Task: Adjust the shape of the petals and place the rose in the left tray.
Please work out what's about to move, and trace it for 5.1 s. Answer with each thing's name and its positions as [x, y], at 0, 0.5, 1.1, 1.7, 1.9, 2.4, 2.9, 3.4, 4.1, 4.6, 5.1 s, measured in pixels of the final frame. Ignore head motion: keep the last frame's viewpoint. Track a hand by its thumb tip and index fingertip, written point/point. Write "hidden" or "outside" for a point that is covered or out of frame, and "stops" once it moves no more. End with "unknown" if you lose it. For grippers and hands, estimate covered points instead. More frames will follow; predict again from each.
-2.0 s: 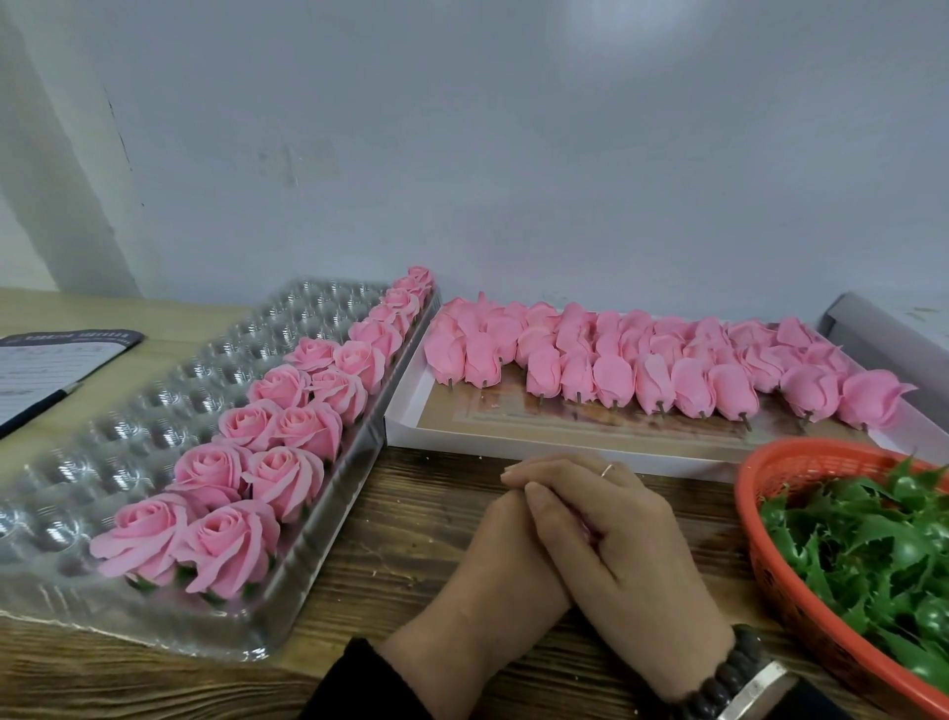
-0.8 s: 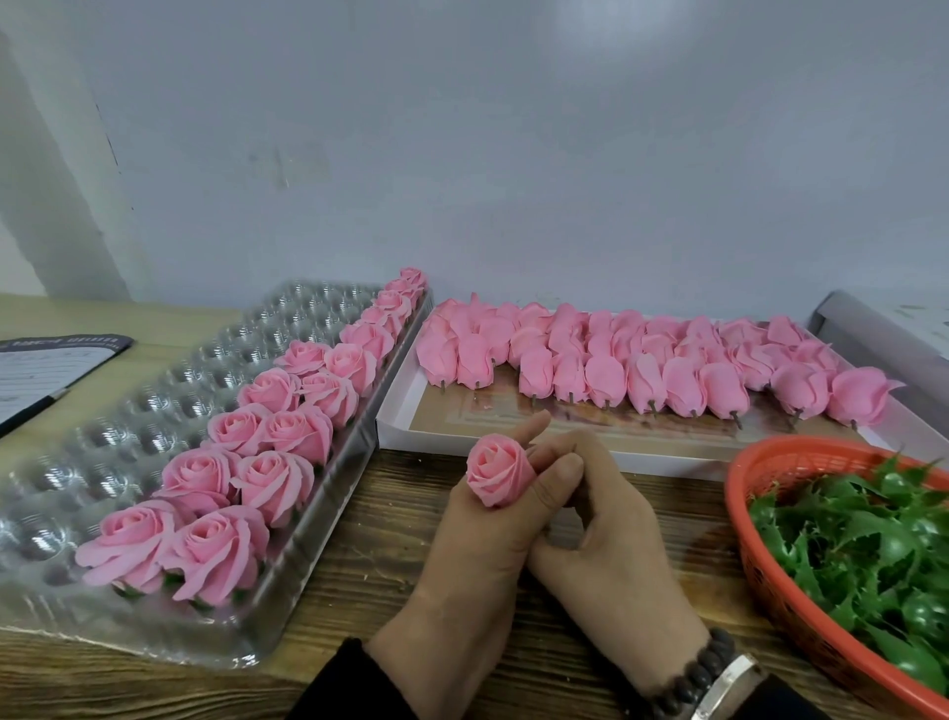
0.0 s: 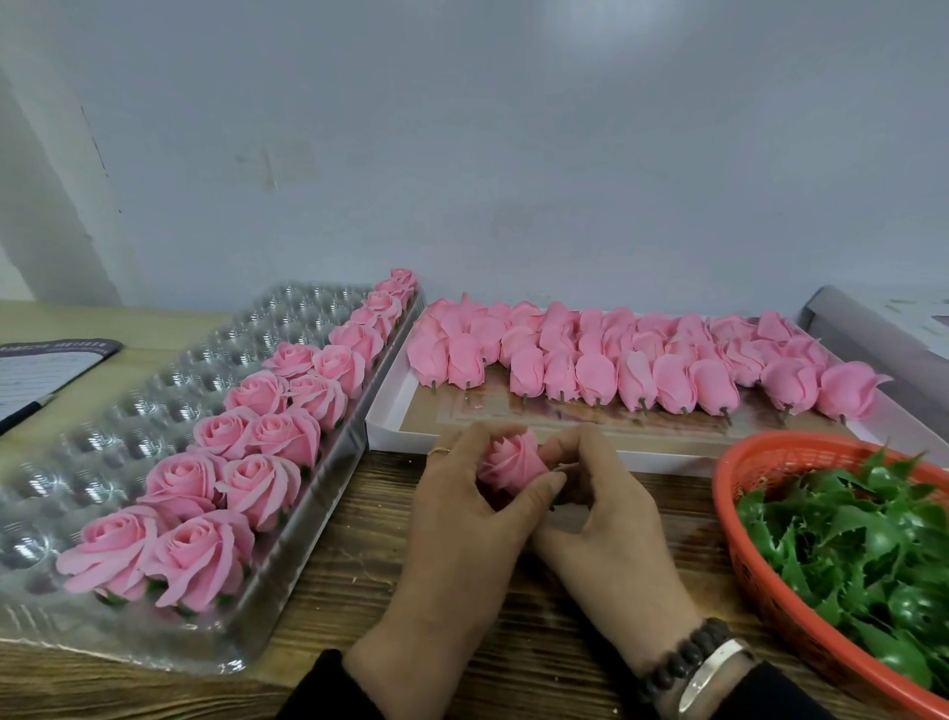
pink rose with green base: [512, 462] [504, 462] [489, 452] [502, 451] [502, 452] [489, 420] [274, 244] [311, 328] [319, 342] [315, 340] [311, 339]
pink rose bud: [486, 337] [486, 337] [486, 337] [486, 337] [486, 337] [486, 337] [486, 337] [486, 337] [486, 337] [486, 337] [521, 353]
left hand: [569, 477]/[553, 432] [554, 468]/[548, 445] [531, 444]/[532, 446] [541, 460]/[537, 432] [544, 463]/[539, 429] [543, 428]/[538, 412] [300, 270]/[299, 256] [323, 348]/[309, 330] [323, 357]/[318, 353] [401, 255]/[402, 262] [534, 370]/[525, 379]
right hand: [510, 511]/[524, 457] [508, 504]/[514, 445] [512, 485]/[533, 457] [519, 486]/[541, 452] [517, 486]/[540, 450] [541, 466]/[547, 436] [543, 488]/[534, 478] [539, 495]/[534, 489] [545, 500]/[540, 507] [545, 499]/[536, 504] [550, 491]/[544, 490]

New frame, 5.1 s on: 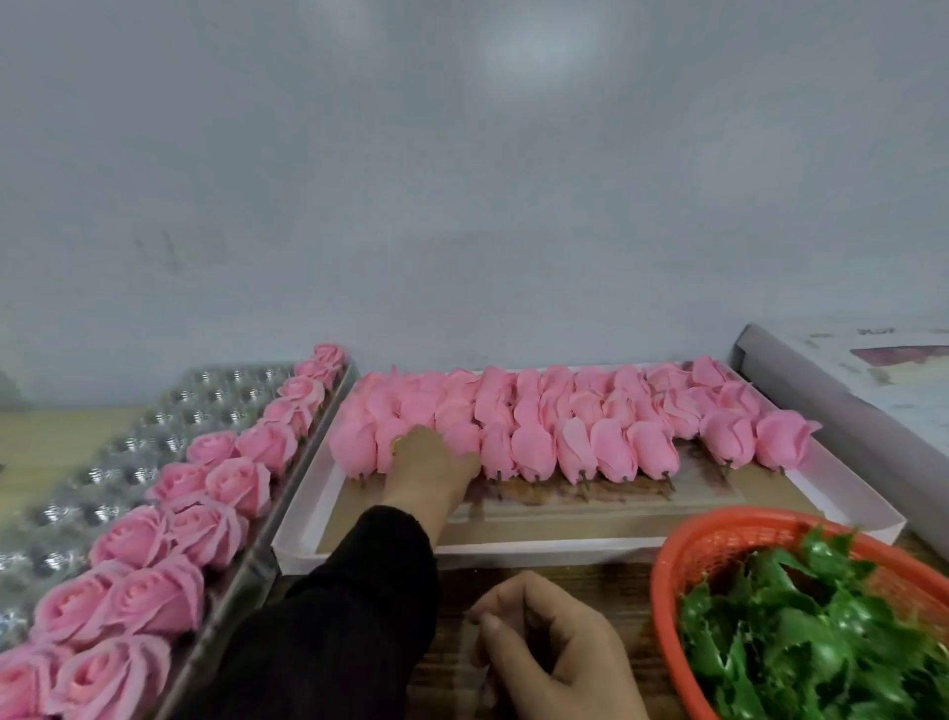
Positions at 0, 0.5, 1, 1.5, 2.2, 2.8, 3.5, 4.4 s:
pink rose bud: [457, 430] [448, 430] [445, 549] [482, 582] [428, 608] [415, 602] [398, 605] [389, 598]
left hand: [470, 450]/[461, 460] [451, 434]/[442, 453] [470, 566]/[486, 542] [539, 643]/[501, 552] [503, 622]/[505, 592] [498, 618]/[493, 579] [480, 606]/[492, 591] [467, 594]/[452, 592]
right hand: [479, 623]/[466, 633] [479, 620]/[466, 628] [452, 633]/[465, 581] [456, 632]/[463, 583] [431, 666]/[425, 614] [485, 604]/[444, 605] [414, 680]/[422, 640] [460, 616]/[454, 603]

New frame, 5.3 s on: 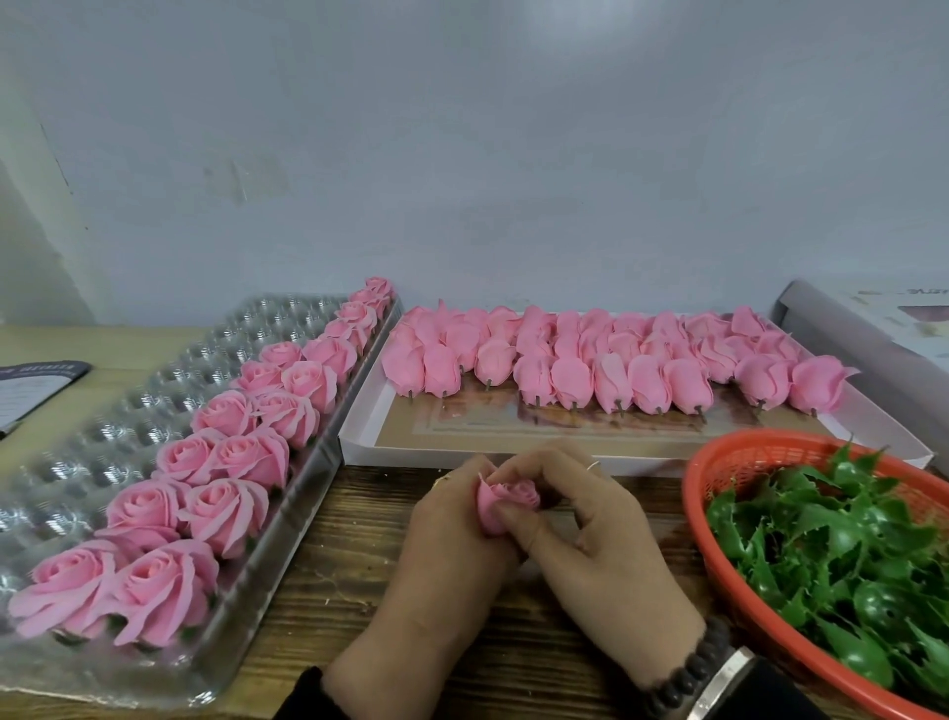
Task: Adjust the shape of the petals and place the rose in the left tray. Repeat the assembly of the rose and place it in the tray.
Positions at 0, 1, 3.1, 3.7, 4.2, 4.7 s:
pink rose bud: [506, 502] [460, 477] hidden hidden [535, 484] [520, 468]
green plastic calyx: hidden hidden hidden hidden [464, 434] [468, 471]
left hand: [533, 525]/[530, 496] [548, 472]/[542, 483] unknown
right hand: [490, 507]/[481, 499] [479, 534]/[469, 480] unknown

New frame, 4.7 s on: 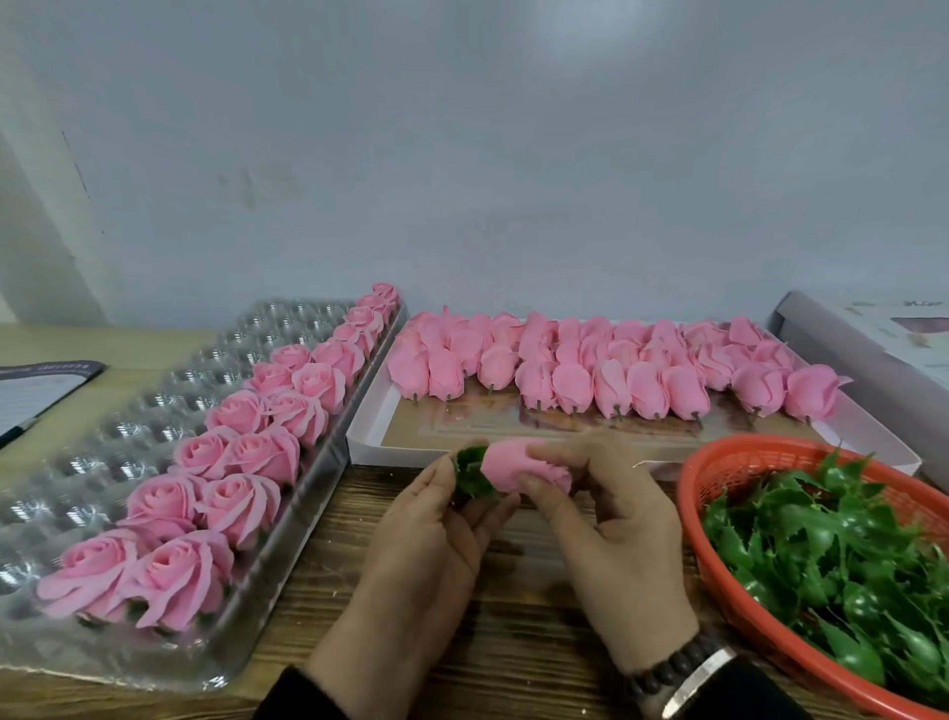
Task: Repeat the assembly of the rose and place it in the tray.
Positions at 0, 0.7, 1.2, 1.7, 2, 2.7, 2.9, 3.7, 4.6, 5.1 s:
pink rose bud: [522, 466] [529, 469] [525, 472] [532, 475] [503, 500] [433, 473] [451, 476] [456, 478] [500, 516] [504, 513]
green plastic calyx: [472, 471] [483, 472] [483, 474] [500, 475] [494, 485] [477, 510] [495, 517] hidden hidden hidden
left hand: [455, 452]/[495, 439] [456, 447]/[507, 451] [456, 450]/[507, 449] [496, 508]/[541, 456] [523, 527]/[521, 490] [498, 458]/[505, 433] [514, 467]/[526, 444] [523, 484]/[513, 486] [527, 538]/[522, 502] [552, 533]/[552, 539]
right hand: [519, 477]/[520, 456] [527, 478]/[526, 462] [523, 486]/[522, 477] [514, 485]/[518, 474] [485, 512]/[483, 487] [470, 535]/[478, 489] [465, 535]/[473, 494] [518, 482]/[506, 455] [474, 520]/[477, 507] [510, 470]/[494, 424]

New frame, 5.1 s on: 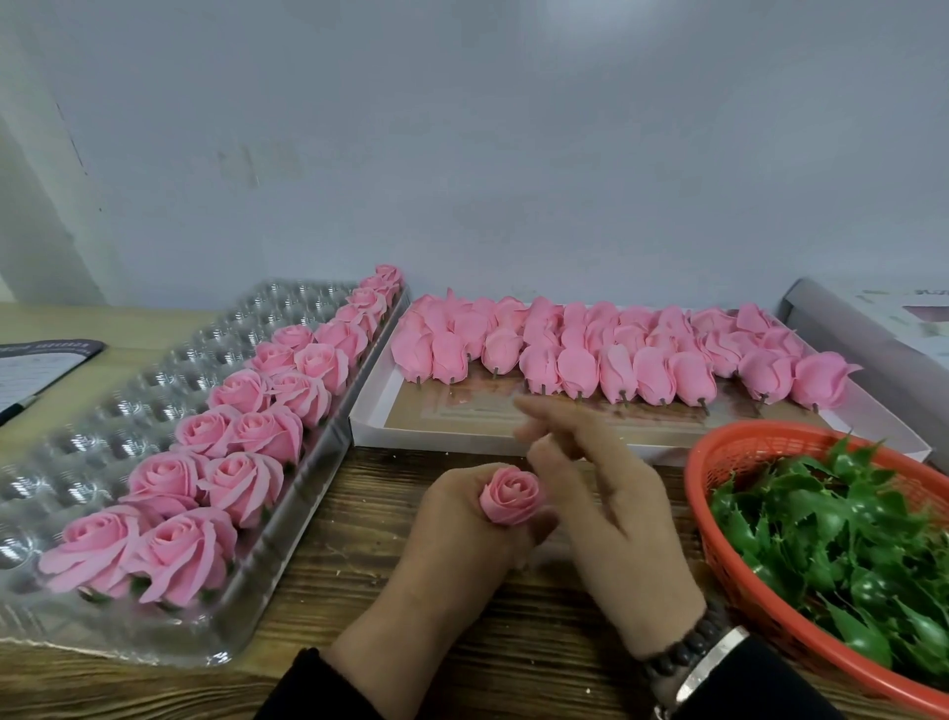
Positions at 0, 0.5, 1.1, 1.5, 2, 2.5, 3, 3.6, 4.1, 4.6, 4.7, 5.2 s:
pink rose bud: [510, 494] [561, 501] [535, 499] [524, 494] [535, 496] [528, 513] [541, 509] [539, 502] [538, 497] [548, 483] [542, 493] [517, 484]
left hand: [558, 516]/[559, 521] [582, 505]/[608, 479] [606, 503]/[596, 510] [575, 490]/[585, 486] [539, 488]/[611, 531] [580, 487]/[610, 504] [574, 542]/[584, 571] [569, 484]/[603, 473] [586, 517]/[598, 522] [564, 484]/[588, 489] [578, 517]/[596, 513] [574, 489]/[580, 490]
right hand: [519, 449]/[503, 404] [505, 458]/[469, 467] [469, 553]/[470, 438] [544, 446]/[497, 424] [481, 481]/[454, 434] [527, 444]/[475, 437] [477, 510]/[448, 473] [504, 454]/[462, 458] [478, 540]/[479, 427] [510, 460]/[470, 442] [489, 469]/[461, 465] [464, 539]/[484, 418]

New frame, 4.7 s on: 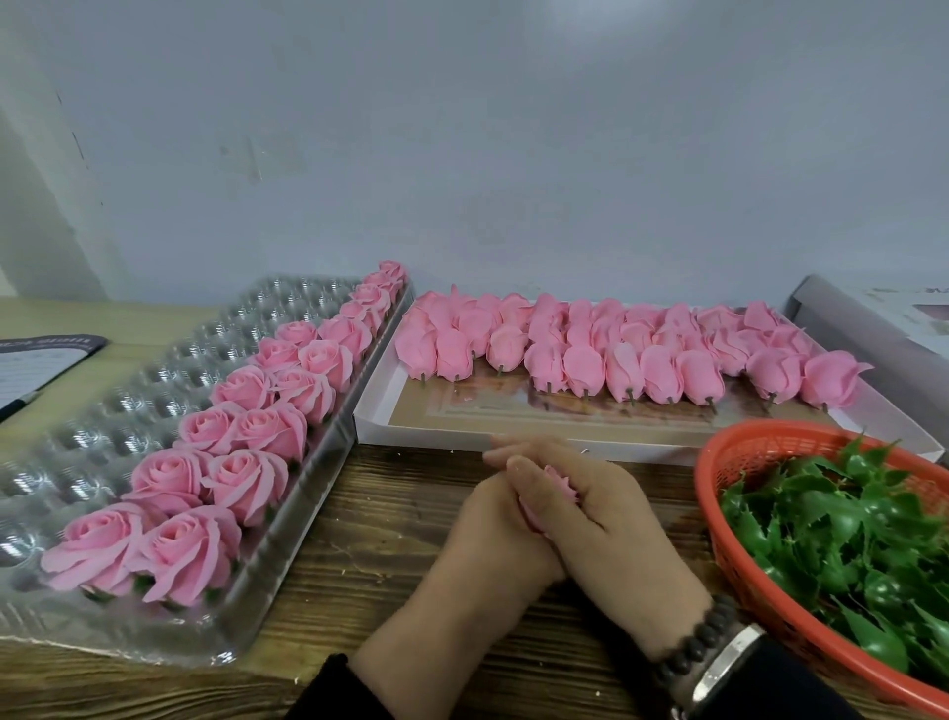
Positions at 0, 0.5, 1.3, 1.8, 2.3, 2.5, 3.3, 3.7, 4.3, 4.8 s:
pink rose bud: [550, 493] [524, 484] [541, 498] [549, 493] [548, 502] [538, 492] [563, 508] [539, 490] [553, 500] [536, 493]
left hand: [586, 517]/[605, 513] [583, 489]/[589, 490] [590, 522]/[607, 522] [574, 499]/[593, 492] [598, 544]/[609, 537] [586, 506]/[601, 506] [578, 560]/[604, 583] [575, 500]/[579, 501] [563, 511]/[586, 520] [579, 480]/[593, 499]
right hand: [497, 468]/[468, 464] [473, 539]/[492, 416] [481, 522]/[466, 452] [487, 490]/[476, 431] [486, 515]/[466, 452] [493, 540]/[488, 427] [505, 494]/[457, 490] [592, 426]/[517, 412] [506, 484]/[455, 474] [545, 452]/[497, 424]

